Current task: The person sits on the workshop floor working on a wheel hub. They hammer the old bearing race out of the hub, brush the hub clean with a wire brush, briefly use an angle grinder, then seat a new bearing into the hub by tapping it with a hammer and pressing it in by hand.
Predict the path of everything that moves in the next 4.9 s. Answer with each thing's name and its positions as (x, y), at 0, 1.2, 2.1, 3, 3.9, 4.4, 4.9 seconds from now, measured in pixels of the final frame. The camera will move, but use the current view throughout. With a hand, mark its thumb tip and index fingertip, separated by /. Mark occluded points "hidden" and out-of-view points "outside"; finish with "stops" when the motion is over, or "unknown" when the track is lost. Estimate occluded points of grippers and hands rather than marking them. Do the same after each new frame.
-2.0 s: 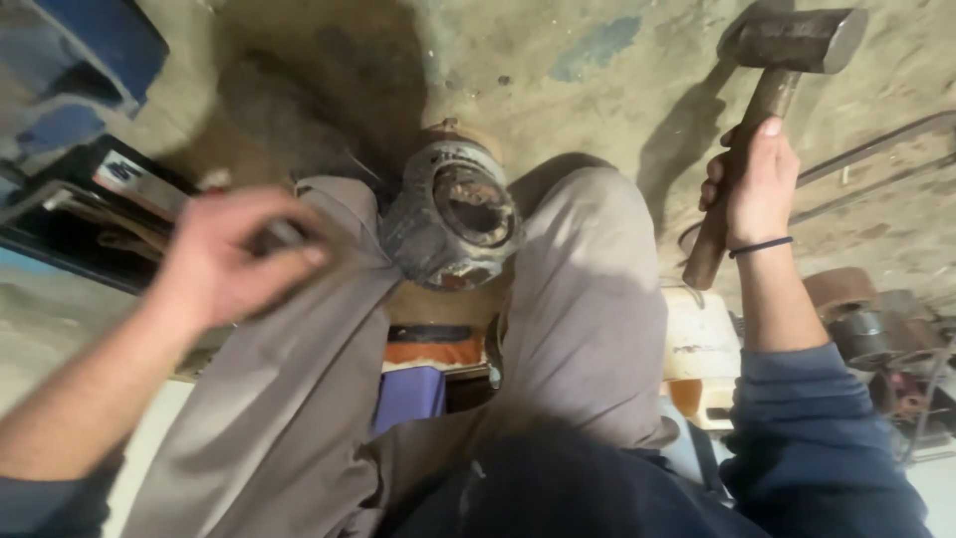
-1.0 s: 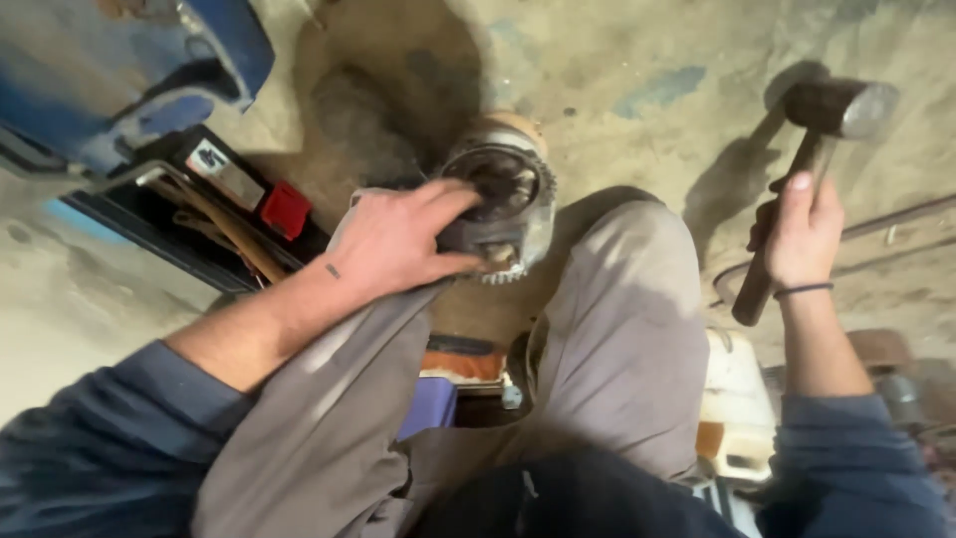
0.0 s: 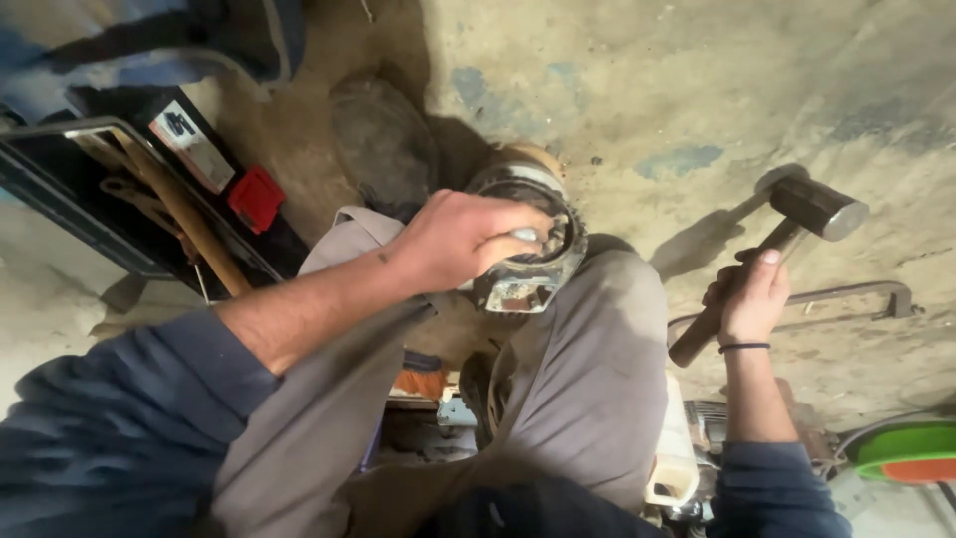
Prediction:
wooden-handled club hammer: (777, 244) (543, 340) (599, 361) (706, 248) (695, 241) stops
round finned metal hub housing: (526, 244) (526, 244) (526, 244) (526, 244) (480, 223) (482, 233) (491, 234)
short steel punch: (523, 236) (517, 210) (543, 205) (424, 154) (420, 212) (405, 184) (470, 242)
left hand: (532, 248)/(545, 226) (532, 216)/(522, 192) (550, 210)/(539, 197) (450, 165)/(433, 159) (446, 208)/(426, 216) (428, 187)/(417, 176) (483, 257)/(488, 234)
right hand: (777, 250)/(745, 257) (599, 324)/(600, 292) (651, 341)/(628, 312) (719, 242)/(700, 258) (534, 223)/(542, 203) (549, 225)/(548, 191) (652, 230)/(632, 219)

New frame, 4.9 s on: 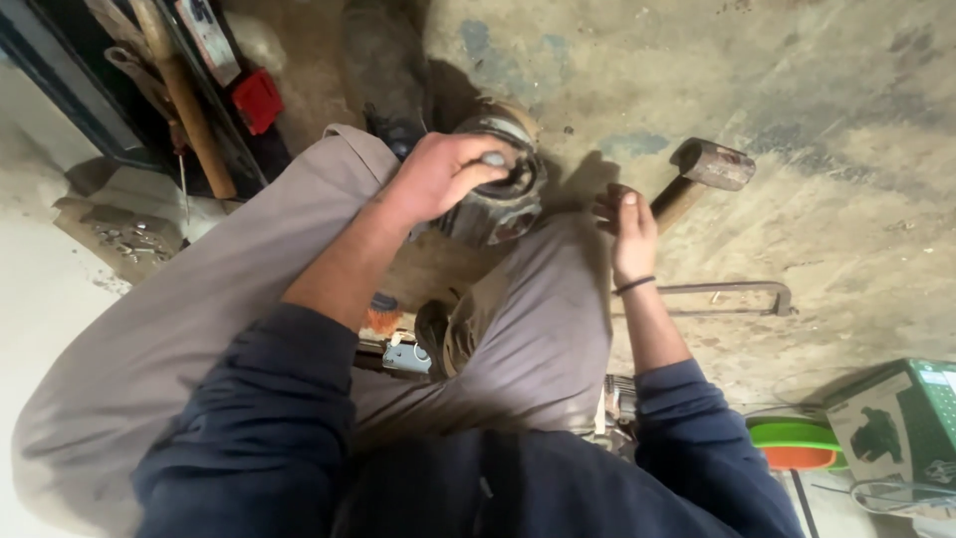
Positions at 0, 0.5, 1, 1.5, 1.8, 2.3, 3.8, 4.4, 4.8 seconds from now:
wooden-handled club hammer: (683, 197) (683, 197) (683, 197) (676, 202) (592, 229) (521, 188) (512, 238) (558, 232) (583, 224)
short steel punch: (491, 160) (486, 173) (474, 162) (482, 161) (496, 162) (502, 153) (513, 170) (511, 179) (487, 192)
left hand: (502, 175)/(509, 156) (496, 184)/(506, 166) (505, 161)/(488, 146) (498, 153)/(489, 149) (508, 161)/(497, 144) (514, 162)/(504, 146) (520, 179)/(509, 152) (514, 175)/(506, 164) (499, 183)/(485, 183)
right hand: (631, 195)/(611, 187) (653, 203)/(633, 197) (655, 205)/(665, 199) (666, 212)/(689, 206) (624, 248)/(648, 215) (582, 221)/(614, 177) (564, 249)/(576, 240) (567, 250)/(589, 235) (581, 243)/(603, 225)

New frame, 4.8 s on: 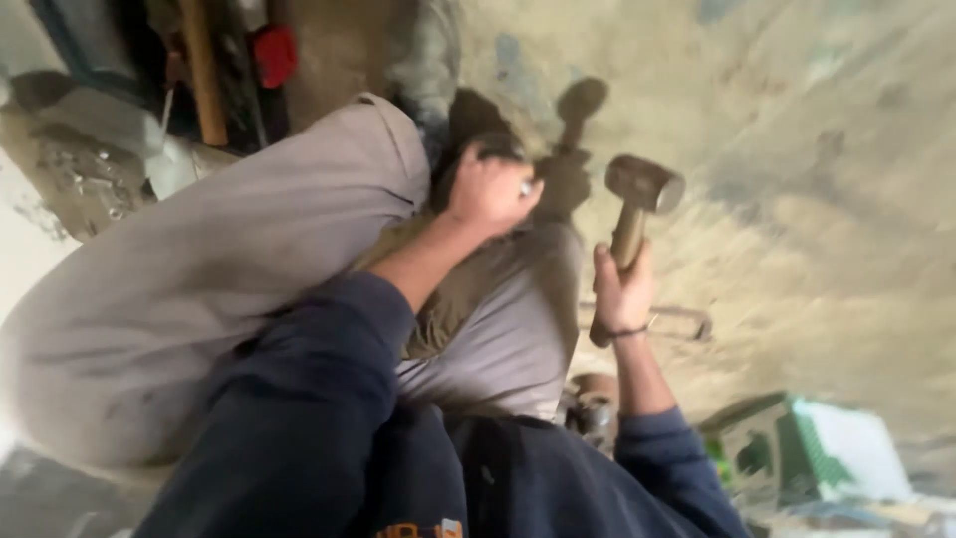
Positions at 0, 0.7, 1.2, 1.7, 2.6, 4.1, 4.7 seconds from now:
wooden-handled club hammer: (630, 229) (664, 233) (655, 232) (655, 232) (655, 232) (655, 232) (681, 230)
round finned metal hub housing: (485, 173) (452, 207) (457, 194) (454, 195) (457, 201) (462, 190) (462, 190)
short steel punch: (526, 187) (449, 146) (432, 153) (426, 156) (497, 149) (488, 185) (507, 180)
left hand: (541, 181)/(525, 179) (474, 158)/(446, 140) (461, 162)/(431, 153) (450, 159)/(419, 149) (509, 171)/(503, 151) (508, 190)/(497, 174) (514, 188)/(504, 169)
right hand: (602, 248)/(621, 236) (638, 245)/(655, 239) (467, 232)/(497, 222) (473, 224)/(503, 209) (467, 233)/(501, 223) (629, 240)/(634, 239) (642, 271)/(658, 250)

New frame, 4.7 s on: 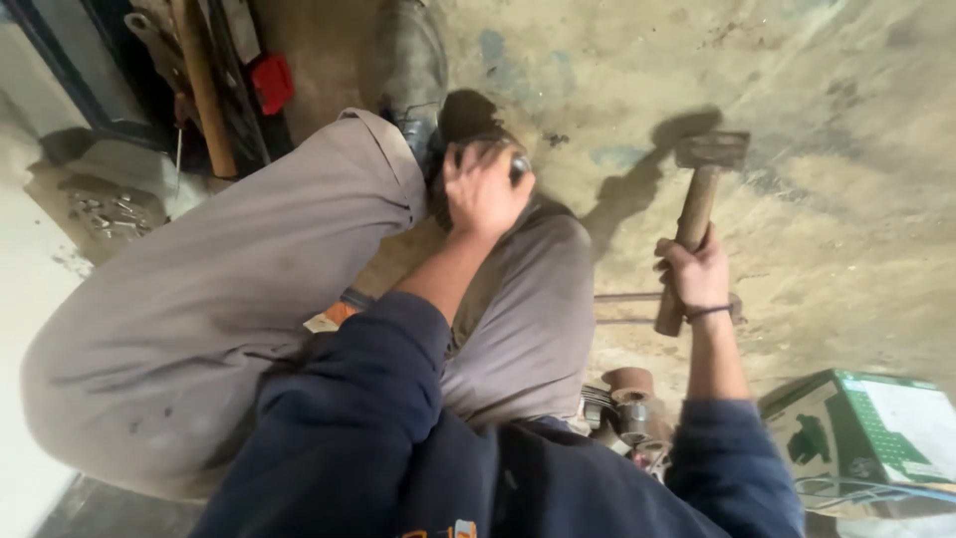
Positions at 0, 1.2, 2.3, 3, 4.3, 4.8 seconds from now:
wooden-handled club hammer: (699, 200) (726, 222) (645, 238) (569, 228) (607, 256) (581, 226)
short steel punch: (518, 166) (529, 172) (522, 183) (520, 186) (514, 180) (512, 191)
left hand: (526, 173)/(514, 155) (531, 176)/(521, 163) (526, 188)/(518, 170) (522, 190)/(517, 161) (513, 189)/(507, 168) (514, 186)/(507, 168)
right hand: (662, 246)/(677, 224) (630, 252)/(640, 237) (590, 276)/(614, 253) (566, 266)/(585, 237) (567, 267)/(587, 244) (573, 258)/(596, 227)

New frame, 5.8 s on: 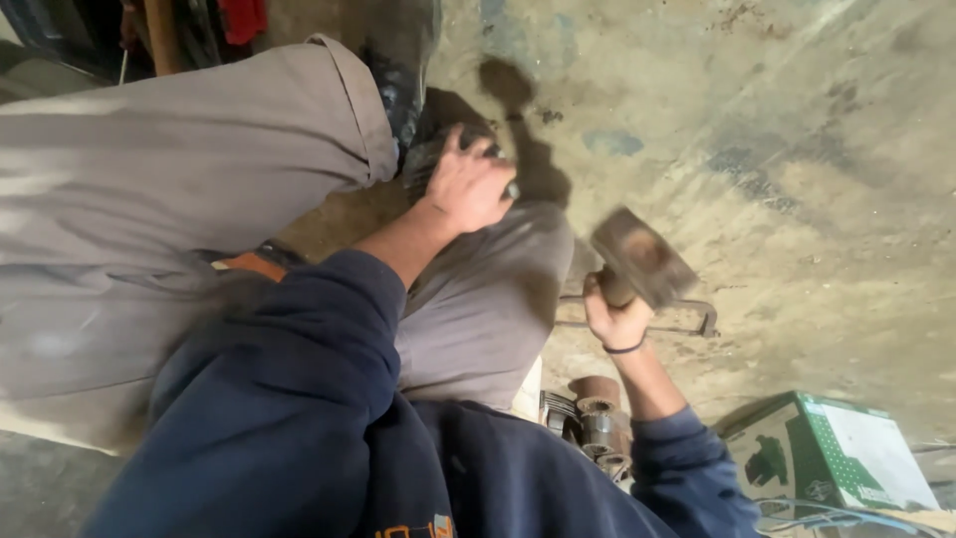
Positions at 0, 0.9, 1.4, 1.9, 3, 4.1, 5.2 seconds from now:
wooden-handled club hammer: (630, 275) (583, 267) (601, 220) (617, 207) (647, 173) stops
short steel punch: (511, 191) (511, 194) (493, 135) (481, 89) (431, 110) (422, 120) (432, 117)
left hand: (508, 203)/(505, 184) (504, 198)/(499, 180) (507, 154)/(494, 143) (493, 115)/(478, 87) (445, 135)/(421, 103) (435, 136)/(420, 124) (446, 126)/(428, 107)
right hand: (585, 276)/(593, 253) (568, 283)/(589, 261) (584, 265)/(606, 242) (603, 236)/(617, 226) (466, 224)/(505, 192) (479, 215)/(505, 170) (467, 221)/(514, 170)

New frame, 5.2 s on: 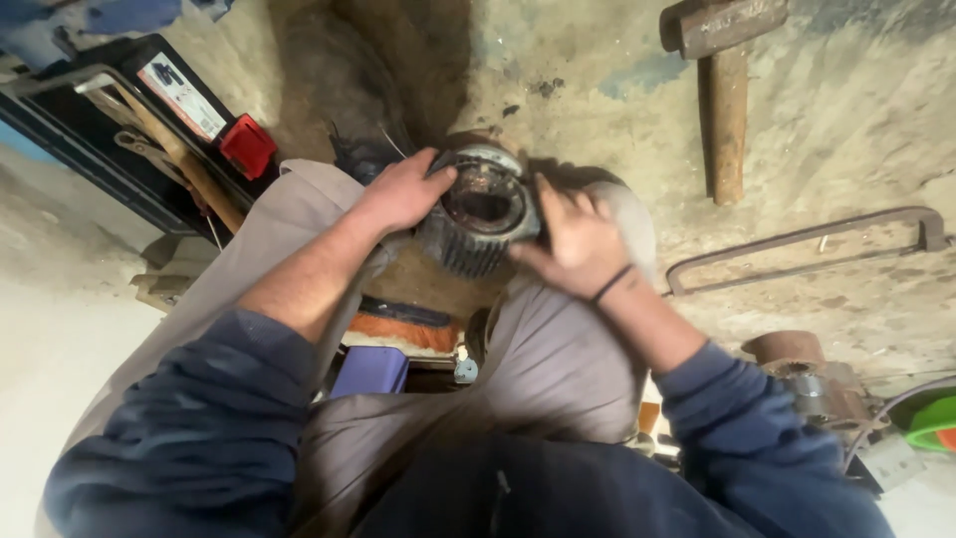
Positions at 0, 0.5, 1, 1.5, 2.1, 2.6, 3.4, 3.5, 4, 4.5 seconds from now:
wooden-handled club hammer: (727, 93) (727, 93) (727, 93) (727, 93) (727, 93) (727, 93) (727, 93) (727, 93) (727, 93) (736, 68)
round finned metal hub housing: (481, 209) (478, 200) (487, 168) (502, 164) (506, 162) (511, 161) (534, 167) stops
short steel punch: (441, 161) (444, 150) (474, 41) (514, 129) (512, 143) (518, 152) (495, 143) (492, 141) (497, 158) (496, 162)
left hand: (453, 167)/(437, 151) (463, 171)/(436, 145) (487, 67)/(476, 43) (516, 143)/(535, 115) (509, 152)/(531, 124) (516, 159)/(536, 128) (531, 140)/(515, 132) (529, 139)/(513, 130) (534, 156)/(521, 146) (531, 157)/(519, 147)
right hand: (507, 261)/(538, 180) (496, 276)/(524, 178) (497, 246)/(556, 147) (505, 241)/(557, 139) (505, 241)/(558, 140) (507, 241)/(559, 140) (540, 238)/(575, 150) (570, 223)/(606, 147) (719, 147)/(758, 111) (725, 122)/(769, 93)

